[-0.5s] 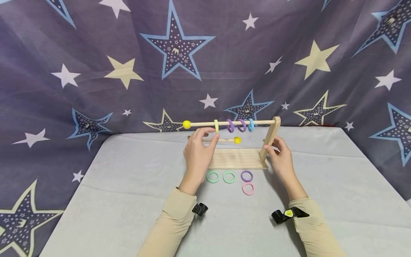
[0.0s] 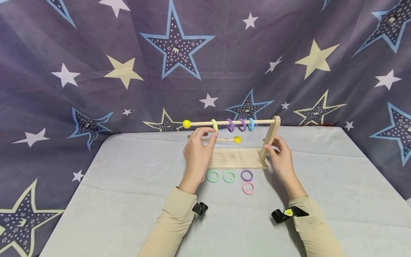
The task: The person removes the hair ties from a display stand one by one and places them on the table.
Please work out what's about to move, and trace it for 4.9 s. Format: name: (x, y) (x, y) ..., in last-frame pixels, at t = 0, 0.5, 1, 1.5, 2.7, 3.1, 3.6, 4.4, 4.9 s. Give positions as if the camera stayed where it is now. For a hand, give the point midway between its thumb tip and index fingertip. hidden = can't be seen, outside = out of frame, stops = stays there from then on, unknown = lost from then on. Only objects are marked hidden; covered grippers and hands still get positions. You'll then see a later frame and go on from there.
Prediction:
yellow hair tie: (215, 126) (212, 125) (202, 124) (198, 124) (186, 124) (183, 125) (177, 125) (185, 130) (190, 132)
left hand: (212, 132) (207, 131) (198, 131) (191, 129) (179, 130) (176, 130) (174, 131) (181, 137) (186, 140)

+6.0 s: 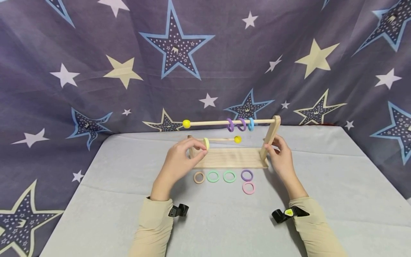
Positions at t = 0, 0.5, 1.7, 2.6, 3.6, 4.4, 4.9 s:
yellow hair tie: (206, 144) (217, 152) (230, 167) (232, 185) (234, 188) stops
left hand: (202, 151) (212, 158) (224, 173) (223, 188) (223, 190) (229, 173) (227, 159)

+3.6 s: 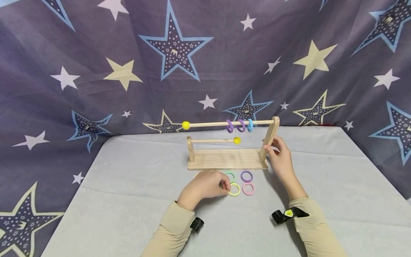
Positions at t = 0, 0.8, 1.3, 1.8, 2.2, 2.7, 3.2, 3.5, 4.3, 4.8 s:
purple hair tie: (230, 126) (230, 126) (230, 126) (230, 126) (230, 126) (230, 126) (230, 126) (230, 126) (224, 127) (215, 126)
left hand: (223, 191) (229, 174) (226, 160) (224, 152) (224, 144) (225, 136) (227, 132) (227, 132) (219, 133) (210, 134)

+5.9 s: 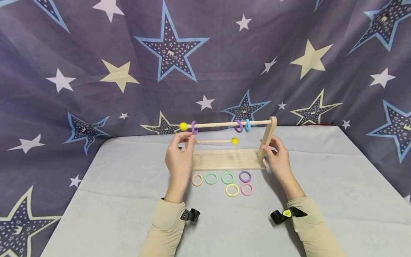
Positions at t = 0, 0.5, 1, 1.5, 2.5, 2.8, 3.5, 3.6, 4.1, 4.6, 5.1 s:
purple hair tie: (194, 127) (190, 127) (186, 127) (183, 127) (181, 131) (183, 134) (186, 141) (187, 142) (196, 147) (201, 156) (207, 164)
left hand: (189, 134) (185, 134) (181, 134) (179, 133) (180, 137) (181, 140) (183, 147) (184, 148) (192, 153) (196, 161) (201, 169)

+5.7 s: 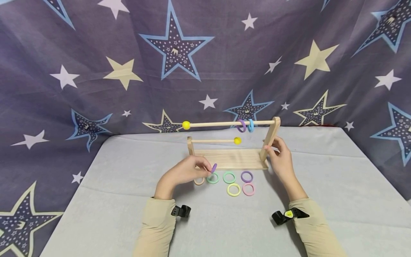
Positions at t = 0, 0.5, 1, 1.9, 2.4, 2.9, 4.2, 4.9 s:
purple hair tie: (214, 168) (218, 173) (217, 176) (220, 186) (219, 189) stops
left hand: (207, 173) (211, 178) (211, 181) (212, 189) (213, 188) (216, 177) (216, 148) (221, 144)

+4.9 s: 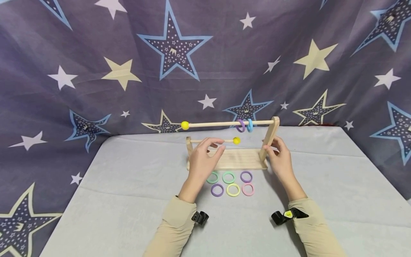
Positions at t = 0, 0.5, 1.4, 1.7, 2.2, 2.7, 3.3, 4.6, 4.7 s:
purple hair tie: (241, 126) (241, 126) (242, 126) (242, 125) (242, 126) (239, 126) (227, 126) (200, 127) (198, 127)
left hand: (220, 144) (227, 136) (238, 132) (239, 131) (238, 131) (234, 132) (222, 131) (195, 132) (193, 132)

